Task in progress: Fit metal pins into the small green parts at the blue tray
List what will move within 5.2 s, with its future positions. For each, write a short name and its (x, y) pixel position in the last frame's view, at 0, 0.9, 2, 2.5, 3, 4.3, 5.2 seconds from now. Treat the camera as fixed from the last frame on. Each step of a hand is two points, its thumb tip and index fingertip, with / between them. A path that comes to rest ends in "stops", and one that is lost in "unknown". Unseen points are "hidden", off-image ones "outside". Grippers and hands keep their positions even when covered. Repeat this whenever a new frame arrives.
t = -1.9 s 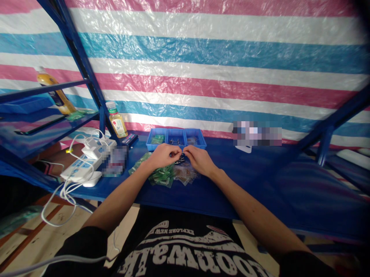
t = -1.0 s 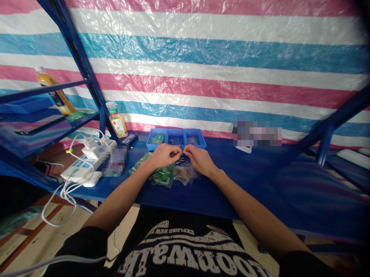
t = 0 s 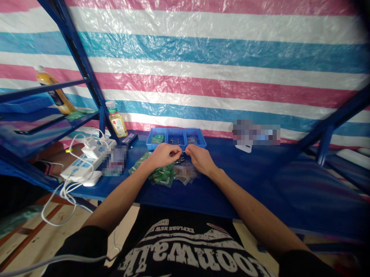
small clear bag of green parts: (158, 138) (158, 138) (158, 138) (158, 138) hidden (184, 147) (184, 149)
small metal pin: (183, 152) (183, 151) (183, 152) (184, 150) (176, 141) hidden hidden
left hand: (179, 154)/(179, 157) (179, 153)/(180, 156) (182, 153)/(182, 155) (182, 152)/(183, 153) (173, 143)/(172, 137) (180, 145)/(181, 147) (182, 151)/(180, 153)
right hand: (187, 151)/(186, 154) (188, 150)/(187, 153) (185, 152)/(184, 153) (188, 148)/(189, 153) (187, 152)/(185, 152) (192, 145)/(190, 147) (184, 153)/(184, 149)

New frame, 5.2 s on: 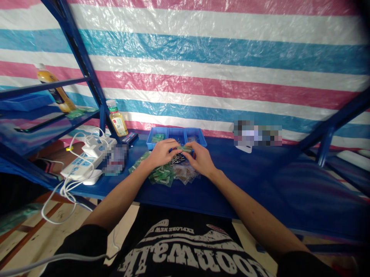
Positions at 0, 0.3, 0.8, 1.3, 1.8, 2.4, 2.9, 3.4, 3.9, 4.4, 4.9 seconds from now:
right hand: (184, 152)/(184, 149) (186, 151)/(185, 151) (185, 150)/(188, 152) (185, 149)/(192, 155) (186, 150)/(186, 155) (185, 151)/(185, 153) (185, 151)/(188, 153) (186, 151)/(189, 155) (186, 150)/(189, 155) (186, 151)/(186, 155) (186, 152)/(187, 148)

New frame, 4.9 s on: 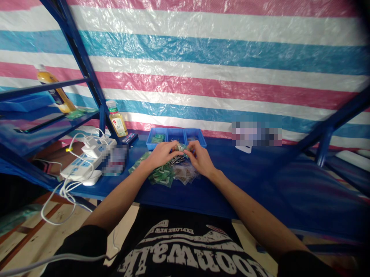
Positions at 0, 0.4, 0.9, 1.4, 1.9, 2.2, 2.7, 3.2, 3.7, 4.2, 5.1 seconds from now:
small clear bag of green parts: (182, 148) (183, 149) (182, 146) (183, 152) (180, 149) (178, 157) (179, 155) (180, 157) (157, 137) stops
left hand: (183, 154)/(179, 149) (177, 148)/(185, 143) (182, 150)/(180, 150) (184, 154)/(177, 156) (178, 146)/(180, 140) (175, 141)/(175, 141) (171, 138)/(173, 138) (182, 149)/(175, 155) (155, 132)/(156, 132) (158, 138)/(157, 139) (182, 150)/(184, 152)
right hand: (186, 152)/(187, 149) (187, 149)/(186, 147) (188, 148)/(187, 153) (187, 150)/(188, 154) (184, 154)/(184, 153) (180, 159)/(182, 159) (183, 154)/(183, 154) (185, 152)/(187, 146) (187, 148)/(188, 146) (184, 153)/(185, 153) (182, 160)/(180, 158)

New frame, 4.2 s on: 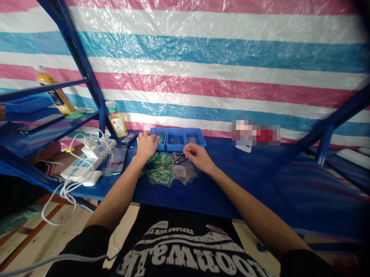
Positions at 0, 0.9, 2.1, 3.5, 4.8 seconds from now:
left hand: (158, 138)/(157, 139) (182, 150)/(183, 152) (182, 160)/(180, 156) (177, 163)/(177, 160) (183, 155)/(180, 158)
right hand: (183, 153)/(184, 153) (182, 160)/(180, 158) (190, 157)/(190, 159) (189, 156)/(187, 157) (184, 153)/(183, 156)

